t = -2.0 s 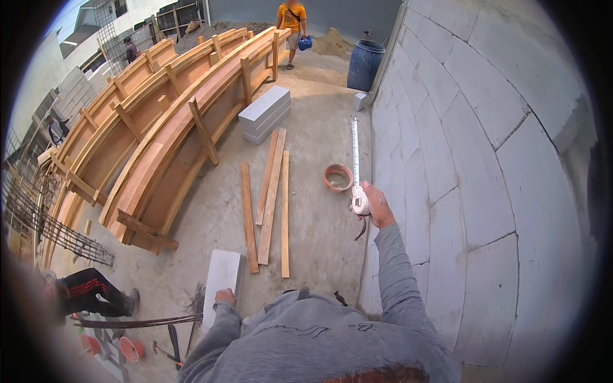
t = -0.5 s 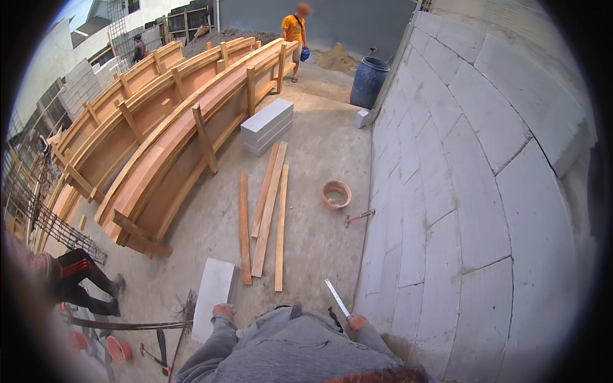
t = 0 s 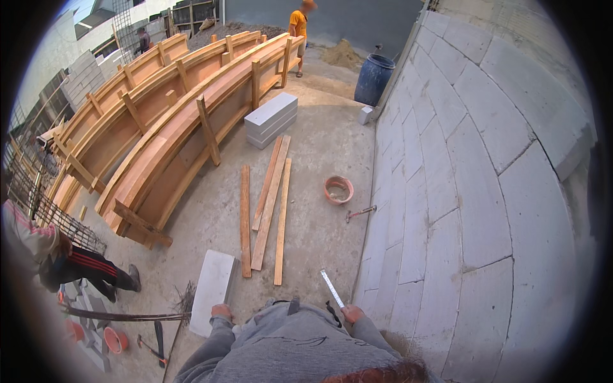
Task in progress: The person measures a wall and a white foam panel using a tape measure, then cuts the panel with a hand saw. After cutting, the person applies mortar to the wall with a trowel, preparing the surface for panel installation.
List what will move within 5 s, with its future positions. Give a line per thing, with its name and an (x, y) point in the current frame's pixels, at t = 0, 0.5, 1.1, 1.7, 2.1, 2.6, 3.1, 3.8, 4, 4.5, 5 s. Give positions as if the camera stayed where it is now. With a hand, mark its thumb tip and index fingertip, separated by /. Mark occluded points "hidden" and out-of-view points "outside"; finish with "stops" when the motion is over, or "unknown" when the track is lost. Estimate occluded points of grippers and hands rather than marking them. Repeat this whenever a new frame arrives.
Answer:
left hand: (226, 305)/(228, 309) (221, 301)/(218, 306) (220, 300)/(221, 303) (225, 308)/(224, 306) (230, 302)/(231, 308) (224, 304)/(227, 300) (228, 299)/(231, 302) (223, 301)/(220, 303) stops

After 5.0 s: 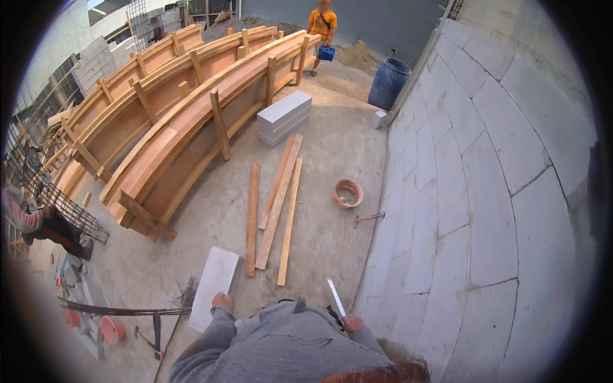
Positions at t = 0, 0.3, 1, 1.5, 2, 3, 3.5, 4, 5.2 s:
white tape measure: (345, 319) (345, 320) (345, 319) (342, 320) (340, 318) (366, 265) (373, 230) (364, 185) (363, 111)
left hand: (227, 296)/(226, 298) (232, 295)/(232, 302) (231, 295)/(230, 299) (228, 296)/(232, 299) (229, 296)/(229, 302) (250, 248)/(252, 253) (273, 212)/(270, 213) (267, 149)/(266, 152) (298, 120)/(296, 123)
right hand: (342, 317)/(344, 320) (343, 318)/(345, 321) (341, 317)/(344, 320) (339, 317)/(342, 321) (338, 315)/(340, 320) (363, 261)/(363, 266) (370, 226)/(371, 231) (363, 180)/(363, 187) (362, 109)/(362, 113)

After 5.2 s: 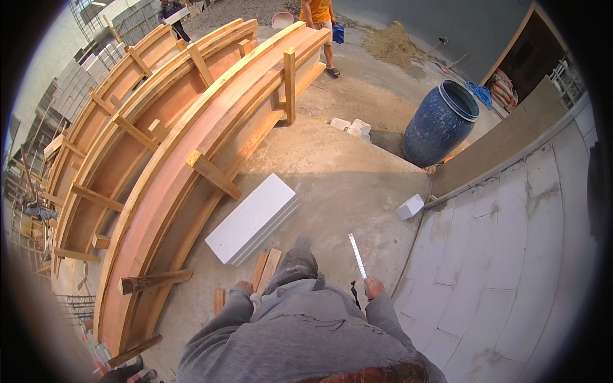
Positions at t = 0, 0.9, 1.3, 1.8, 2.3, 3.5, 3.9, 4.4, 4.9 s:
white tape measure: (367, 282) (398, 213) (412, 153) (406, 131) (397, 104) hidden (351, 46) (309, 35) (297, 37)
left hand: (252, 286)/(252, 285) (284, 191)/(286, 194) (317, 132)/(316, 134) (308, 67)/(303, 64) (302, 58)/(293, 52) (335, 46)/(332, 47) (315, 59)/(314, 63) (296, 61)/(296, 64) (250, 43)/(246, 45)
right hand: (366, 279)/(365, 280) (395, 211)/(396, 216) (411, 146)/(409, 155) (404, 126)/(404, 134) (396, 99)/(396, 106) (383, 73)/(384, 75) (350, 46)/(351, 48) (307, 34)/(308, 37) (294, 36)/(297, 38)

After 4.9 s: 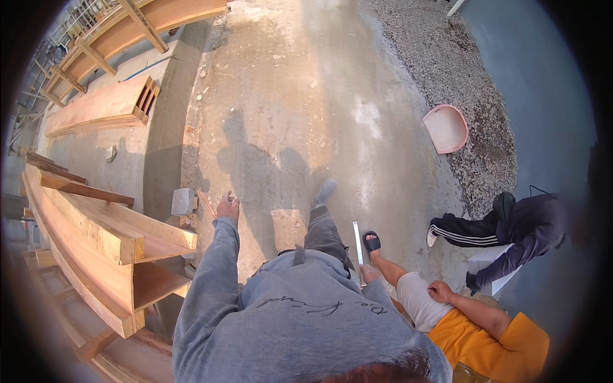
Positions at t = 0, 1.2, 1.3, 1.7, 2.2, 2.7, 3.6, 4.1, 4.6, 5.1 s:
white tape measure: (363, 271) (384, 80) (383, 72) (388, 22) (376, 8) outside outside outside outside outside
left hand: (236, 201)/(229, 193) (310, 24)/(306, 27) (312, 22)/(308, 25) (310, 17)/(309, 21) outside outside outside outside outside outside
right hand: (362, 263)/(363, 265) (382, 76)/(383, 80) (381, 69)/(381, 72) (387, 19)/(387, 23) (373, 5)/(375, 9) outside outside outside outside outside

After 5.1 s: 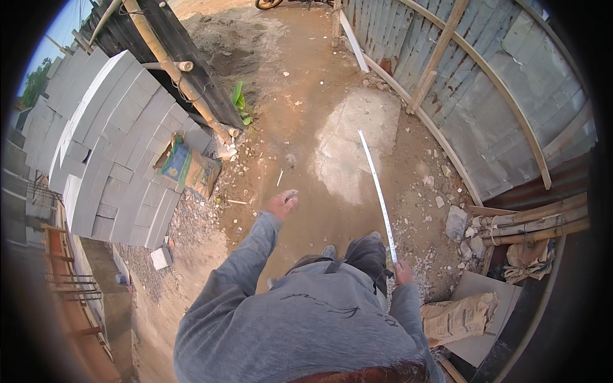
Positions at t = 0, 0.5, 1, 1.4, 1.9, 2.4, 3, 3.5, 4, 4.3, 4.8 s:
white tape measure: (397, 267) (391, 133) (349, 80) (334, 49) (330, 40) (333, 40) (333, 38) (331, 36) (329, 33) (315, 13) (348, 60)
left hand: (293, 202)/(292, 195) (294, 262)/(292, 265) (301, 203)/(301, 204) (374, 216)/(372, 219) (389, 200)/(386, 202) (405, 192)/(404, 196) (401, 182)/(402, 186) (403, 181)/(404, 182) (400, 183)/(401, 183) (400, 184)/(400, 189) (402, 184)/(404, 185)
right hand: (394, 264)/(394, 264) (383, 126)/(382, 133) (342, 70)/(338, 78) (327, 42)/(326, 49) (324, 32)/(324, 40) (327, 31)/(326, 39) (326, 30)/(326, 38) (324, 27)/(324, 36) (323, 25)/(322, 33) (310, 5)/(308, 14) (339, 57)/(342, 62)

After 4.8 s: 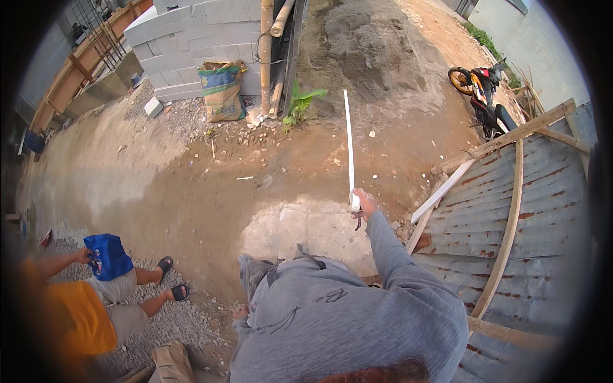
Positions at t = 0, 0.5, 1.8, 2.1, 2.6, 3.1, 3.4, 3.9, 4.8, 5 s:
white tape measure: (354, 202) (355, 261) (342, 266) (342, 264) (345, 261) (344, 258) (342, 253) hidden hidden hidden
left hand: (243, 305)/(245, 307) (239, 297)/(242, 299) (238, 299)/(239, 302) (235, 299)/(239, 303) (242, 301)/(239, 302) (241, 301)/(240, 301) (240, 302)/(243, 303) (219, 283)/(222, 284) (173, 266)/(177, 268) (148, 240)/(152, 241)
right hand: (352, 188)/(349, 194) (348, 256)/(353, 261) (339, 265)/(343, 266) (340, 266)/(342, 265) (340, 262)/(343, 262) (343, 261)/(344, 260) (338, 253)/(340, 254) (308, 230)/(319, 217) (201, 175)/(210, 173) (170, 152)/(179, 151)

